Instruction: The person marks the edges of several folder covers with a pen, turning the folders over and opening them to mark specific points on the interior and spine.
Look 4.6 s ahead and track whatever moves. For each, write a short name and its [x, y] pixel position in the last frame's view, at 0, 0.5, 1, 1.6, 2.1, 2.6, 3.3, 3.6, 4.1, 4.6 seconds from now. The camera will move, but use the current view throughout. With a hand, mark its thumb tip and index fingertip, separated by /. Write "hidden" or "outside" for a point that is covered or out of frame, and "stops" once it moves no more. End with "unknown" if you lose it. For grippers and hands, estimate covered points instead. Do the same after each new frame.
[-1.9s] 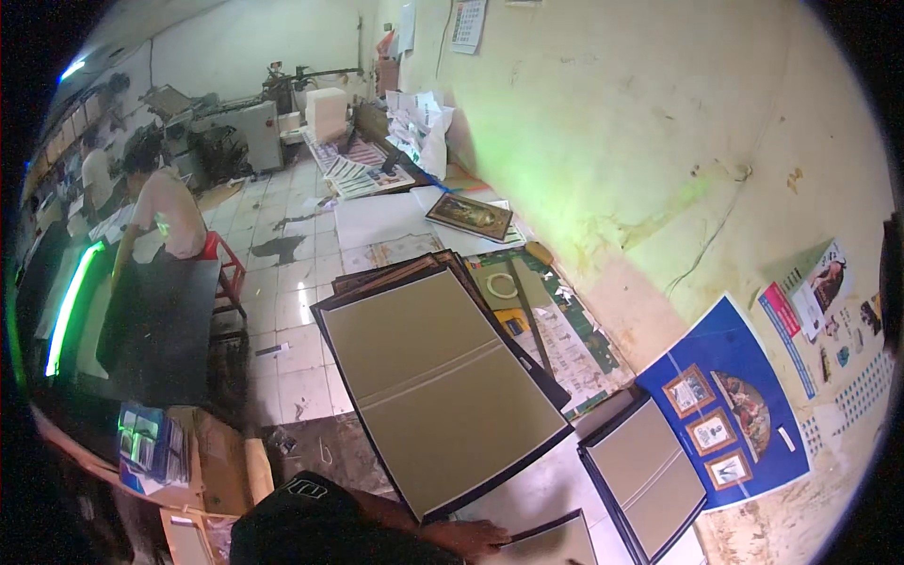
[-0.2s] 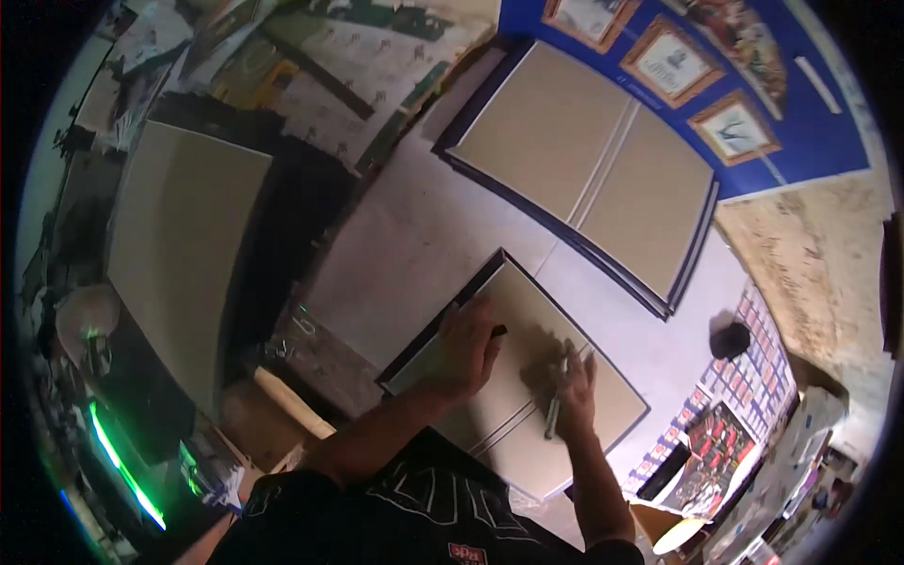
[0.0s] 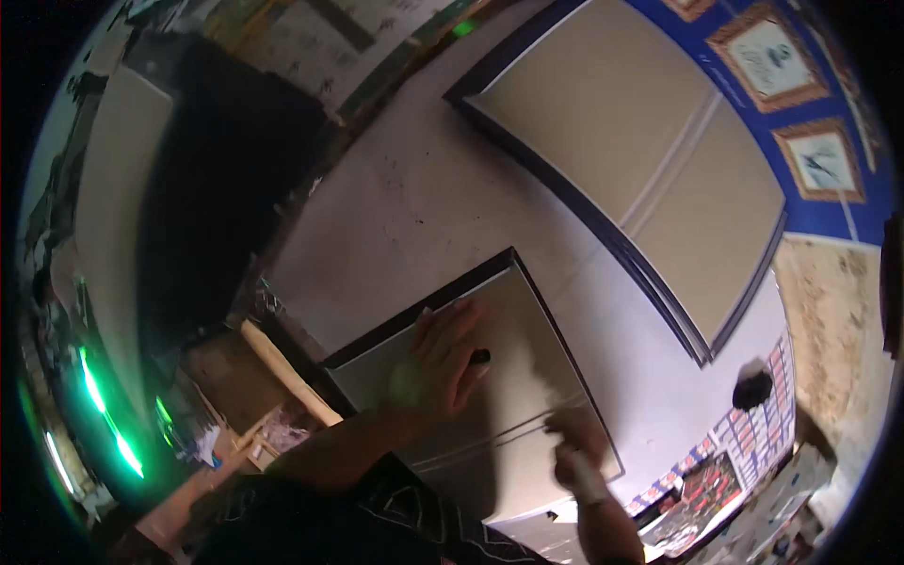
white whiteboard marker: [585, 476] [593, 239] [592, 241] [588, 263] [583, 266] [584, 254] [568, 280] [554, 298] [564, 306] [565, 300]
black marker cap: [480, 357] [490, 379] [498, 391] [495, 395] [496, 396] [496, 396] [492, 390] [495, 390] [489, 397] [485, 392]
black marker end plug: hidden [662, 215] [653, 211] [653, 246] [647, 251] [647, 236] [605, 304] [586, 332] [604, 335] [616, 317]
left hand: [481, 355]/[476, 336] [488, 385]/[473, 369] [488, 403]/[482, 376] [490, 408]/[481, 380] [492, 409]/[480, 383] [490, 408]/[481, 381] [488, 402]/[477, 377] [488, 397]/[478, 377] [487, 404]/[475, 384] [489, 397]/[471, 383]
right hand: [542, 428]/[558, 396] [553, 251]/[558, 230] [557, 250]/[570, 235] [548, 279]/[556, 255] [539, 272]/[543, 248] [535, 276]/[541, 253] [549, 297]/[550, 255] [538, 308]/[538, 274] [543, 313]/[542, 279] [546, 308]/[543, 277]

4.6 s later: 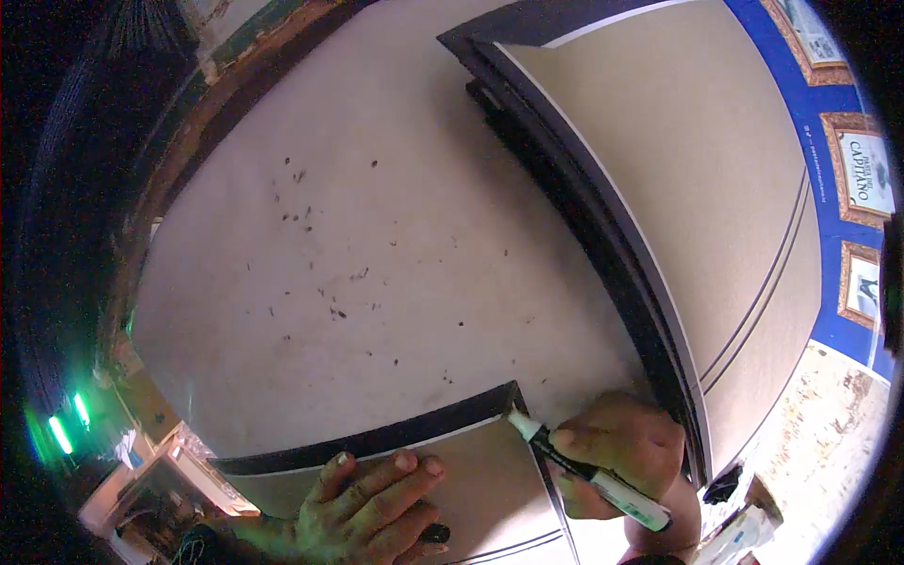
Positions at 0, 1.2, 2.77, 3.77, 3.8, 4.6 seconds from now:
white whiteboard marker: [589, 470] [638, 443] [625, 457] [614, 465] [615, 462] [629, 456]
black marker end plug: [664, 523] [758, 458] [721, 512] [690, 533] [692, 529] [718, 515]
right hand: [552, 468]/[562, 431] [535, 432]/[555, 412] [546, 419]/[571, 406] [576, 426]/[586, 424] [572, 427]/[586, 423] [569, 430]/[606, 408]

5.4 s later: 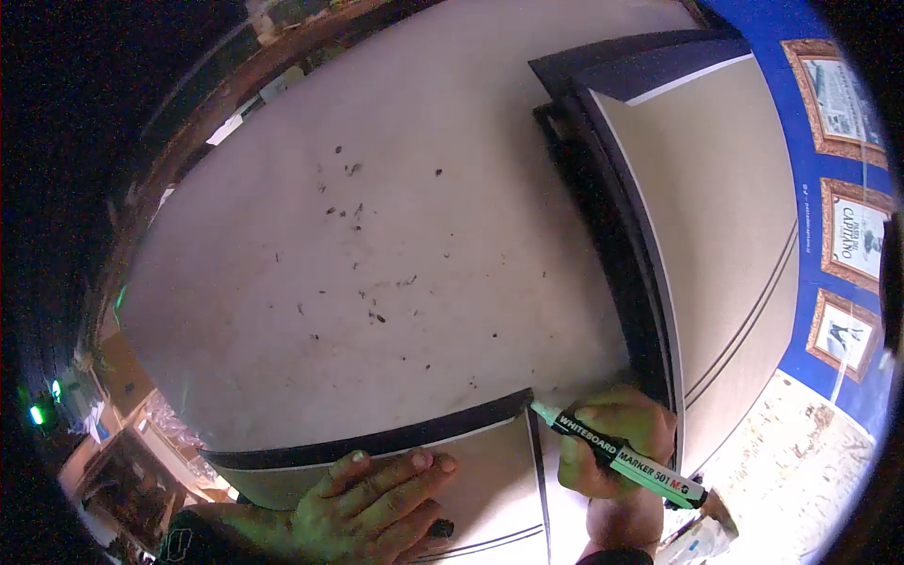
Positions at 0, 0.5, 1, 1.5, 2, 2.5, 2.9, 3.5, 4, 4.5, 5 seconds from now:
white whiteboard marker: [617, 453] [609, 434] [607, 437] [597, 439] outside hidden hidden hidden hidden hidden hidden
black marker cap: [441, 528] [428, 508] [423, 507] [419, 511] [430, 513] [433, 518] [435, 518] [435, 514] [437, 512] [439, 513] [433, 517]
black marker end plug: [702, 499] [682, 461] [675, 464] [668, 463] hidden hidden hidden hidden hidden hidden hidden
left hand: [436, 536]/[424, 514] [429, 516]/[415, 492] [427, 516]/[409, 488] [430, 515]/[408, 486] [431, 518]/[413, 495] [432, 514]/[417, 495] [432, 521]/[427, 496] [428, 517]/[425, 494] [434, 518]/[432, 495] [431, 521]/[430, 500] [429, 521]/[421, 497]
right hand: [562, 432]/[595, 415] [554, 422]/[574, 407] [549, 430]/[578, 411] [542, 428]/[579, 416] outside/[529, 556] outside outside outside outside outside outside

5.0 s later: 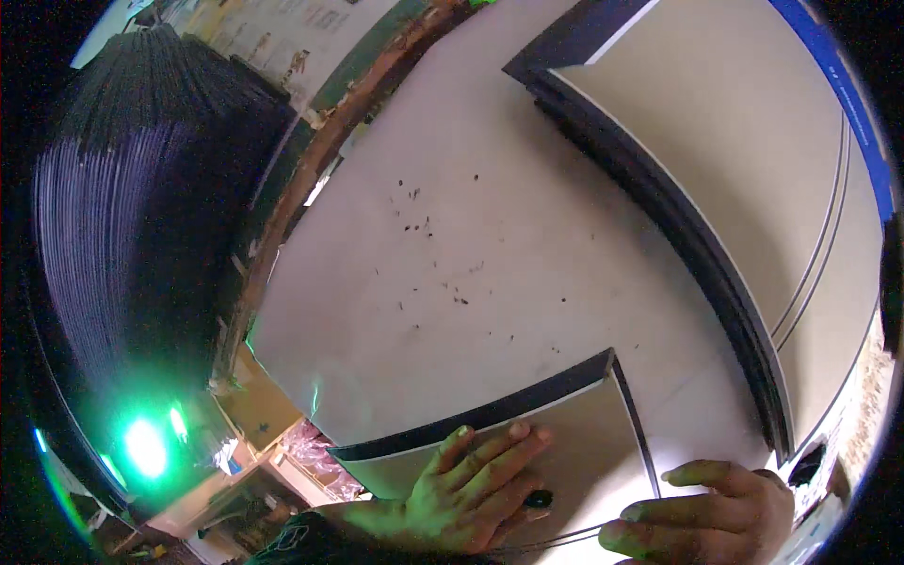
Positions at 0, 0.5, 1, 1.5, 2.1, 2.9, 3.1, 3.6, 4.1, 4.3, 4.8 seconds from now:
white whiteboard marker: hidden hidden hidden [658, 446] [701, 385] [732, 476] [681, 499] [599, 477] [607, 454] [609, 462] outside
black marker ink reservoir stick: hidden hidden hidden hidden [705, 465] [705, 465] [705, 465] [705, 465] [705, 465] [676, 485] outside
black marker cap: [538, 499] [543, 498] [543, 502] [547, 495] [538, 478] [552, 485] [554, 512] [578, 508] [561, 557] stops
left hand: [535, 503]/[527, 478] [538, 506]/[534, 479] [539, 507]/[534, 483] [545, 504]/[542, 477] [542, 485]/[529, 462] [550, 463]/[554, 437] [574, 494]/[570, 467] [592, 491]/[574, 474] [610, 459]/[609, 459] [614, 465]/[612, 462] outside
right hand: outside/[656, 564] outside outside [653, 447]/[665, 400] [710, 435]/[702, 392] [724, 456]/[730, 443] [662, 500]/[698, 480] [581, 484]/[640, 468] [640, 473]/[684, 456] [675, 465]/[708, 442] outside

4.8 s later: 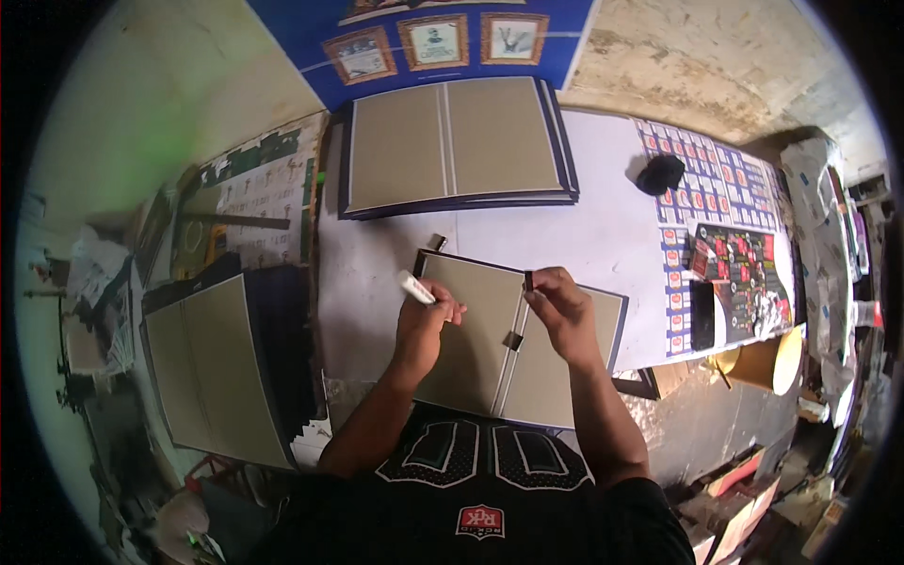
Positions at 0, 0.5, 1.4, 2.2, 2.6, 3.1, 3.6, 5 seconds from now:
white whiteboard marker: [422, 292] [521, 391] [531, 321] [557, 368] [556, 371] [547, 387] [532, 386] [543, 428]
black marker ink reservoir stick: [530, 282] [580, 369] [613, 344] [653, 365] [647, 373] [638, 386] [622, 382] [612, 381]
left hand: [447, 297]/[443, 290] [562, 377]/[578, 346] [558, 345]/[548, 317] [555, 376]/[559, 351] [554, 380]/[561, 355] [572, 391]/[574, 364] [582, 382]/[584, 362] [593, 394]/[584, 388]
right hand: [528, 295]/[527, 274] [558, 365]/[562, 350] [615, 337]/[606, 323] [653, 356]/[654, 336] [636, 362]/[651, 349] [621, 377]/[646, 364] [616, 375]/[631, 358] [611, 374]/[603, 353]

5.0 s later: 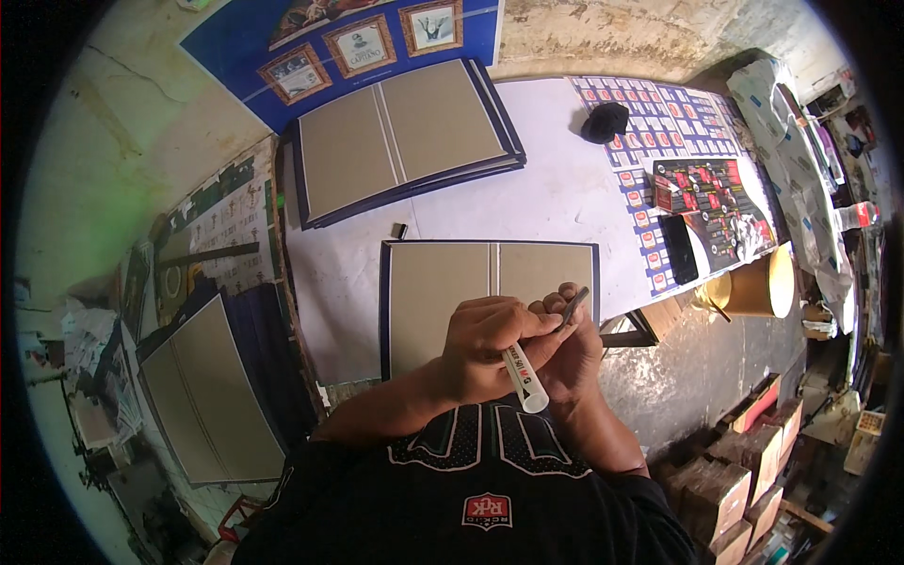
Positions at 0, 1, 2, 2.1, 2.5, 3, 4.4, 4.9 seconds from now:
white whiteboard marker: [521, 373] [458, 313] [473, 316] [472, 314] [472, 317] [473, 313] [534, 320] [535, 318]
black marker ink reservoir stick: [573, 305] [550, 329] [545, 362] [545, 362] [543, 367] [547, 365] [636, 305] [624, 290]
left hand: [565, 330]/[551, 323] [517, 328]/[515, 313] [513, 346]/[518, 333] [514, 346]/[519, 333] [512, 351]/[518, 334] [512, 352]/[519, 333] [553, 334]/[546, 309] [554, 334]/[549, 305]
right hand: [581, 308]/[570, 291] [556, 347]/[566, 308] [548, 395]/[564, 372] [546, 398]/[565, 374] [545, 401]/[562, 379] [541, 402]/[565, 370] [632, 313]/[665, 253] [629, 299]/[648, 250]

